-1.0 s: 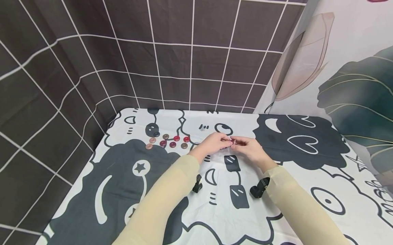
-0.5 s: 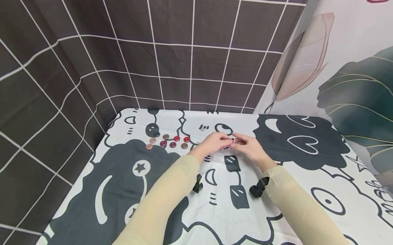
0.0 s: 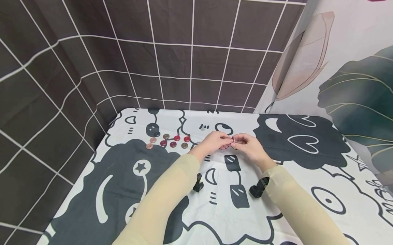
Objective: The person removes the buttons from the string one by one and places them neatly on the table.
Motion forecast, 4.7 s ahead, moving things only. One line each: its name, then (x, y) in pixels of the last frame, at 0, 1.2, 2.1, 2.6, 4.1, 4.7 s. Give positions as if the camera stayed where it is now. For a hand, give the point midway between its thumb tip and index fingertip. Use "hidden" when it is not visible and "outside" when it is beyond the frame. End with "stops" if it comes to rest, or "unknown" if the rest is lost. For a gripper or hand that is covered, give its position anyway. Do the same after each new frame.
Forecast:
dark red button: (231, 142) hidden hidden hidden hidden (207, 127)
thin white string: hidden hidden (229, 142) (227, 141) (224, 137) (222, 136)
left hand: (236, 141) (235, 142) (230, 140) (227, 139) (217, 131) (211, 130)

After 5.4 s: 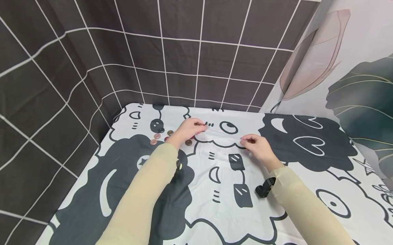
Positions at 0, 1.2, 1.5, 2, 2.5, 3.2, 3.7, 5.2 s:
dark red button: hidden hidden hidden hidden hidden (165, 131) (163, 132) (162, 143)
thin white string: (223, 134) (220, 136) (219, 136) (216, 136) (213, 137) (211, 139) (209, 140) (207, 141)
left hand: (208, 127) (197, 124) (192, 124) (185, 125) (177, 126) (170, 133) (167, 136) (164, 145)

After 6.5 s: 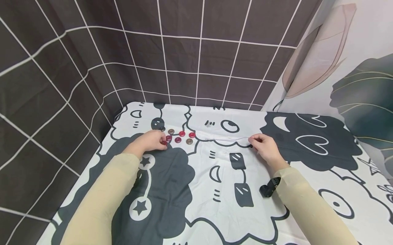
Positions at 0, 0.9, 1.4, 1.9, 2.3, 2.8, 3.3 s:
left hand: (167, 146) (166, 147) (166, 147) (166, 147) (166, 143) (162, 134) (161, 130)

